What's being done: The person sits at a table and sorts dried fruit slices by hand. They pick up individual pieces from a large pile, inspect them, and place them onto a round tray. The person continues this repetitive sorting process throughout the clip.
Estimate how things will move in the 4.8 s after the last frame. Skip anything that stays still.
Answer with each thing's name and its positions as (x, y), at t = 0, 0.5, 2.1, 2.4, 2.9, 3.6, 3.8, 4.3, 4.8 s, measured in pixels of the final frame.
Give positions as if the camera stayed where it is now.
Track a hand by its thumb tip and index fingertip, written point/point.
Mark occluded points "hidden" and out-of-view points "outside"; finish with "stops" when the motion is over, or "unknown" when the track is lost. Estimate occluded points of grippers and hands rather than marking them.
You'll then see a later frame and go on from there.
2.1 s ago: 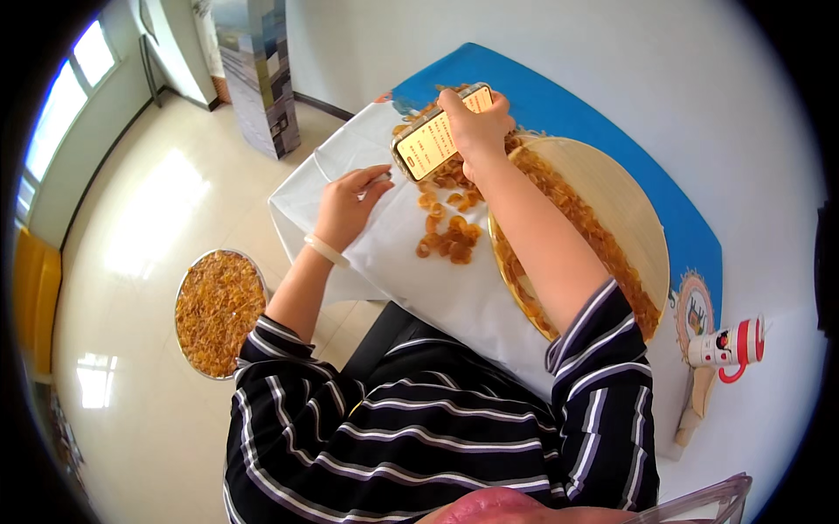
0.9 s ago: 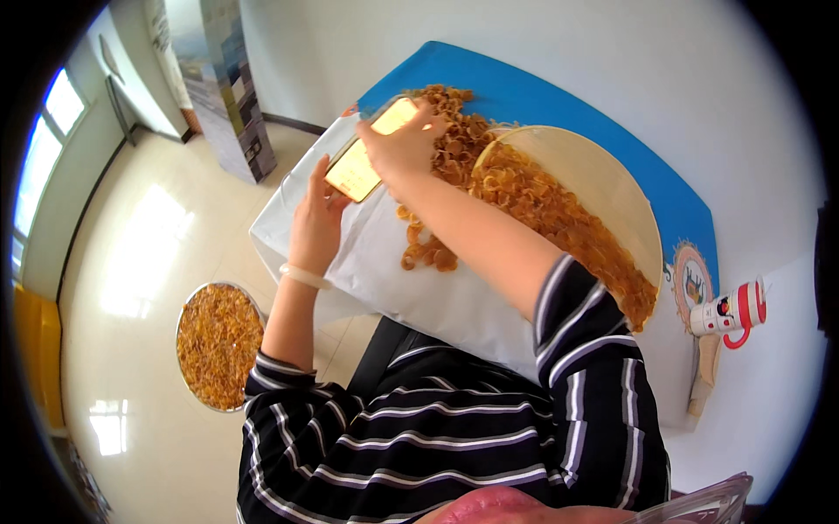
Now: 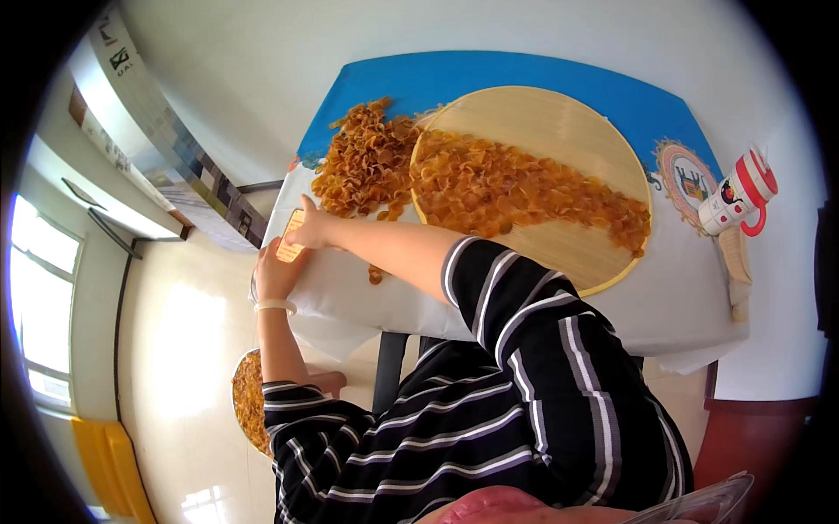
handful of dried fruit slices: hidden hidden hidden (334, 125) (438, 236) (516, 247) (537, 250) (585, 257) (589, 239)
left hand: (304, 252)/(281, 242) (306, 238)/(282, 240) (372, 106)/(368, 103) (333, 107)/(338, 108) (427, 209)/(448, 195) (565, 305)/(575, 293) (561, 303)/(571, 297) (463, 259)/(463, 241) (474, 249)/(472, 241)
right hand: (283, 245)/(307, 194) (285, 216)/(306, 167) (665, 265)/(659, 236) (641, 261)/(629, 230) (549, 264)/(525, 254) (554, 271)/(524, 258) (552, 267)/(523, 256) (597, 235)/(585, 216) (602, 223)/(591, 202)

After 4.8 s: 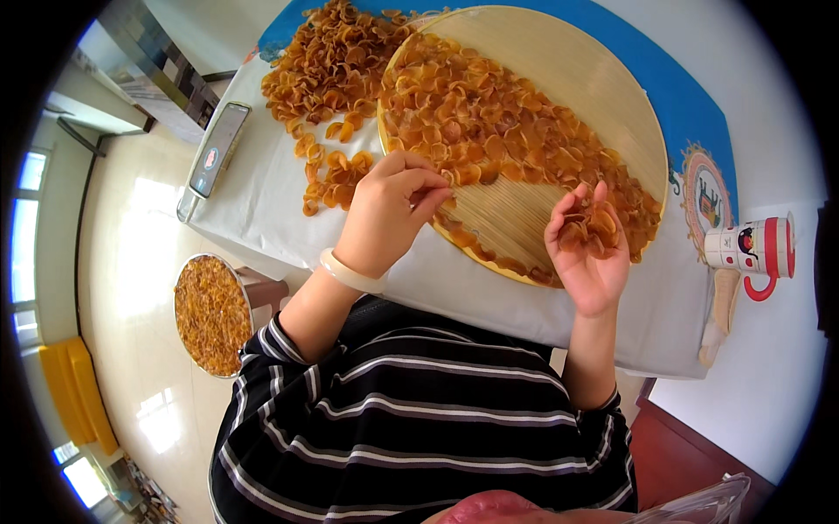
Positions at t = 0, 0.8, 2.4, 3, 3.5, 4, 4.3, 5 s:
handful of dried fruit slices: (589, 225) (590, 232) (589, 231) (588, 229) (588, 227) (589, 229) (539, 272) (499, 290)
left hand: (441, 194)/(441, 183) (445, 196)/(440, 187) (433, 195)/(435, 187) (440, 189)/(447, 180) (434, 193)/(457, 185) (433, 191)/(452, 183) (451, 227)/(465, 208) (469, 271)/(488, 262)
right hand: (610, 211)/(607, 184) (611, 212)/(607, 185) (615, 214)/(608, 188) (614, 214)/(606, 187) (615, 213)/(606, 185) (614, 214)/(604, 187) (565, 243)/(537, 219) (522, 262)/(486, 245)

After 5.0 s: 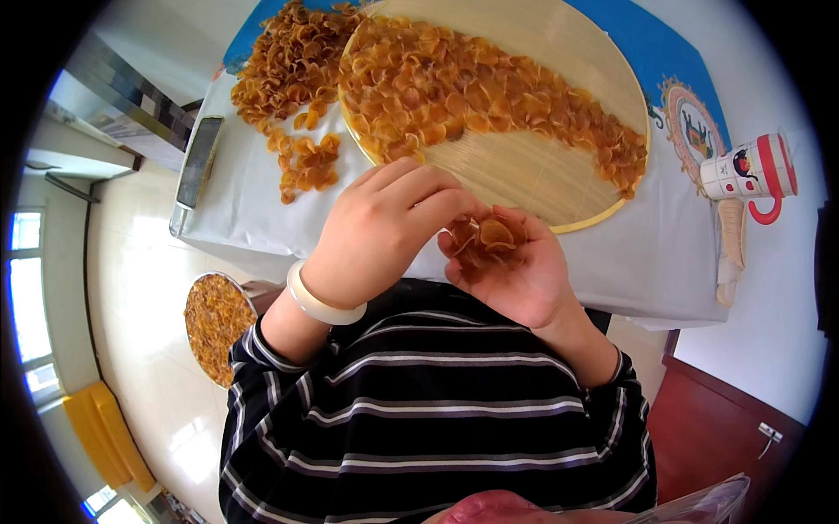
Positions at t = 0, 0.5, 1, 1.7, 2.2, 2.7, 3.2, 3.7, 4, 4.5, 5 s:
handful of dried fruit slices: (482, 242) (520, 236) hidden hidden (552, 225) (546, 226) (540, 226) (502, 249) (493, 256) (522, 248) (533, 244)
left hand: (442, 223)/(460, 209) (413, 158)/(410, 148) (424, 146)/(411, 145) (424, 143)/(407, 151) (440, 158)/(435, 142) (442, 156)/(434, 147) (460, 157)/(468, 137) (486, 230)/(512, 217) (484, 231)/(501, 220) (438, 103)/(437, 98) (449, 139)/(449, 137)
right hand: (502, 211)/(459, 196) (539, 202)/(498, 180) unknown

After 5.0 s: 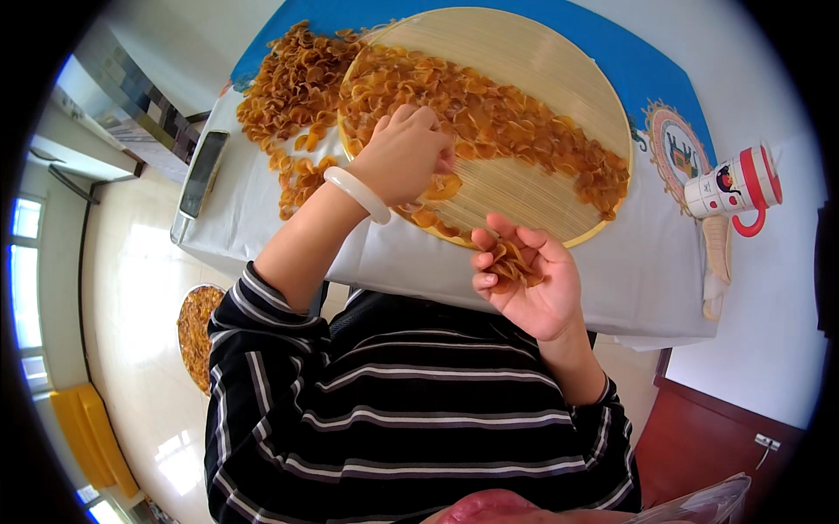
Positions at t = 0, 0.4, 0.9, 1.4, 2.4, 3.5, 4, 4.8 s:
handful of dried fruit slices: (514, 263) (512, 264) (509, 266) (511, 265) (504, 256) (558, 246) (554, 247) (522, 257)
left hand: (438, 165)/(438, 163) (431, 173)/(433, 171) (430, 178)/(439, 175) (425, 187)/(442, 179) (478, 236)/(493, 221) (462, 190)/(462, 187) (459, 192)/(459, 190) (492, 228)/(521, 213)

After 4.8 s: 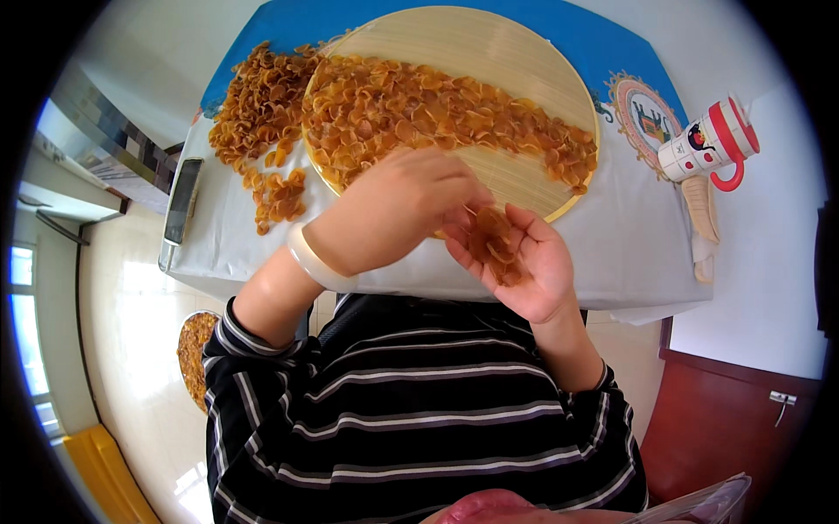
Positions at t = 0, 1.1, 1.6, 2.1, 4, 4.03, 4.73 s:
handful of dried fruit slices: (493, 241) (483, 249) (493, 251) (495, 257) hidden hidden (557, 225)
left hand: (455, 214)/(481, 195) (441, 218)/(439, 205) (454, 247)/(468, 244) (461, 247)/(479, 236) (438, 203)/(448, 199) (438, 204)/(452, 198) (434, 211)/(455, 210)
right hand: (510, 207)/(467, 198) (493, 211)/(445, 196) (504, 212)/(461, 198) (498, 212)/(466, 199) unknown

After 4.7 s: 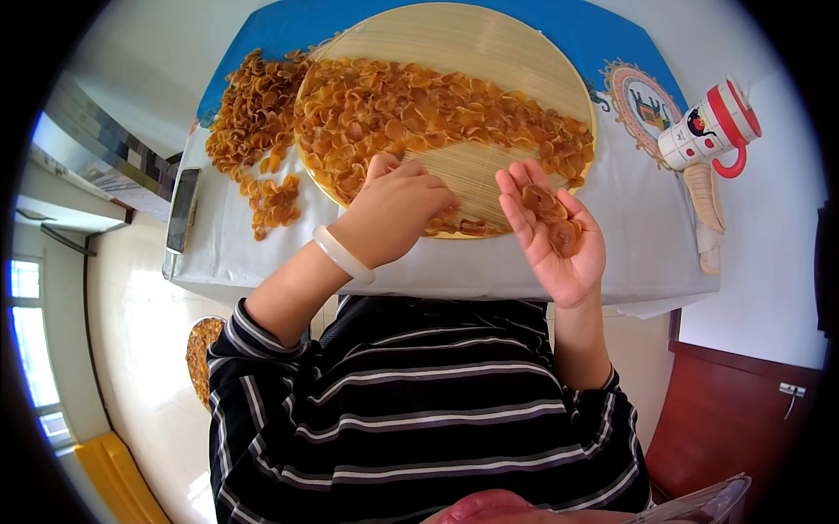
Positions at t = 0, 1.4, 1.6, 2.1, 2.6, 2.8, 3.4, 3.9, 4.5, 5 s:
handful of dried fruit slices: (552, 219) (573, 217) (582, 218) (576, 216) (546, 218) (519, 212) (490, 210) (543, 211) stops
left hand: (427, 210)/(448, 209) (467, 179)/(484, 180) (456, 185)/(471, 189) (452, 191)/(465, 198) (462, 176)/(477, 170) (487, 208)/(509, 193) (420, 171)/(421, 156) (411, 151)/(405, 148) (408, 153)/(400, 144) (415, 170)/(409, 154)
right hand: (564, 192)/(527, 160) (582, 196)/(571, 179) (591, 191)/(587, 186) (581, 191)/(573, 184) (555, 183)/(519, 164) (533, 183)/(498, 174) (509, 186)/(469, 166) (545, 179)/(528, 170) (542, 181)/(527, 173) (540, 184)/(525, 175)

